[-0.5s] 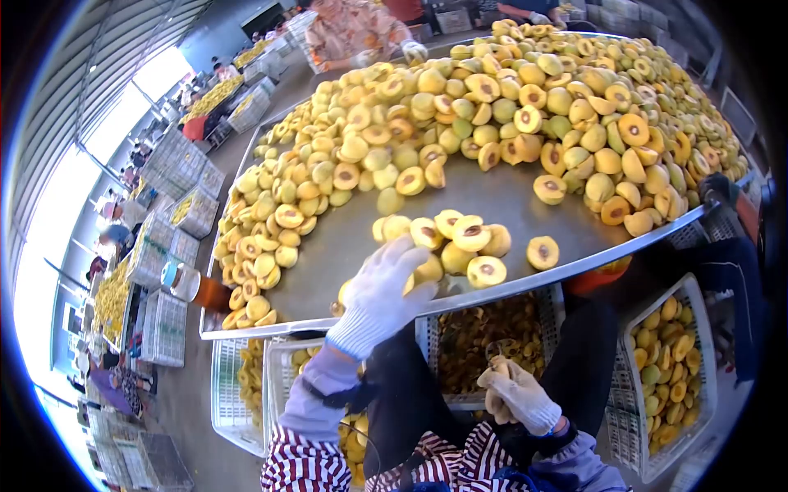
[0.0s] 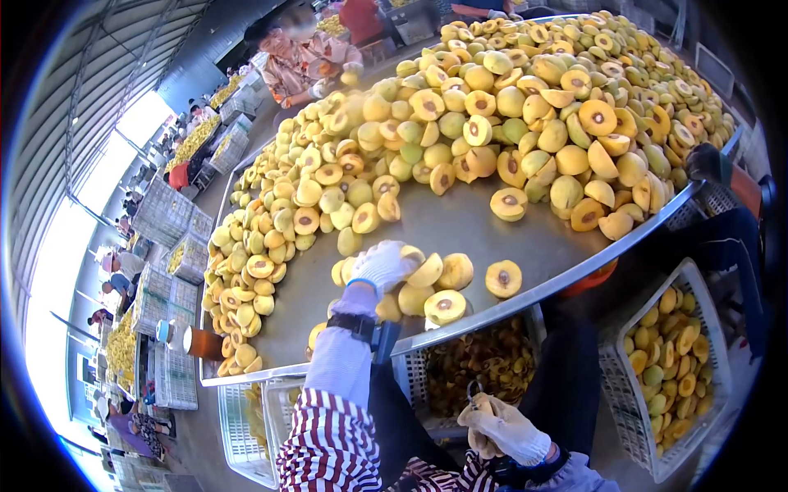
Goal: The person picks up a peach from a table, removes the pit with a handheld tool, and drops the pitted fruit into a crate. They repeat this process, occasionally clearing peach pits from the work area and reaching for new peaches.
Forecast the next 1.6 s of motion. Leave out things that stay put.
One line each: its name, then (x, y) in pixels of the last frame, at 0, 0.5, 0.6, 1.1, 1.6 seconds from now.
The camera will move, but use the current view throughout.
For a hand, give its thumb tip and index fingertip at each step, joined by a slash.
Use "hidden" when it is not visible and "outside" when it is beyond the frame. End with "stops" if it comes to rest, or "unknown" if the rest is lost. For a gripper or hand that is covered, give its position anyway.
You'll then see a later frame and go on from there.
yellow peach half: (411, 256) (405, 276) (396, 277) (479, 403) (478, 375)
metal pitting tool: (474, 392) (476, 401) (477, 402) (512, 381) (492, 403)
left hand: (419, 258)/(408, 253) (410, 280)/(395, 257) (404, 278)/(385, 254) (476, 392)/(485, 370) (449, 358)/(473, 338)
right hand: (465, 416)/(466, 416) (471, 418)/(466, 422) (475, 422)/(474, 423) (495, 396)/(498, 386) (485, 414)/(492, 403)

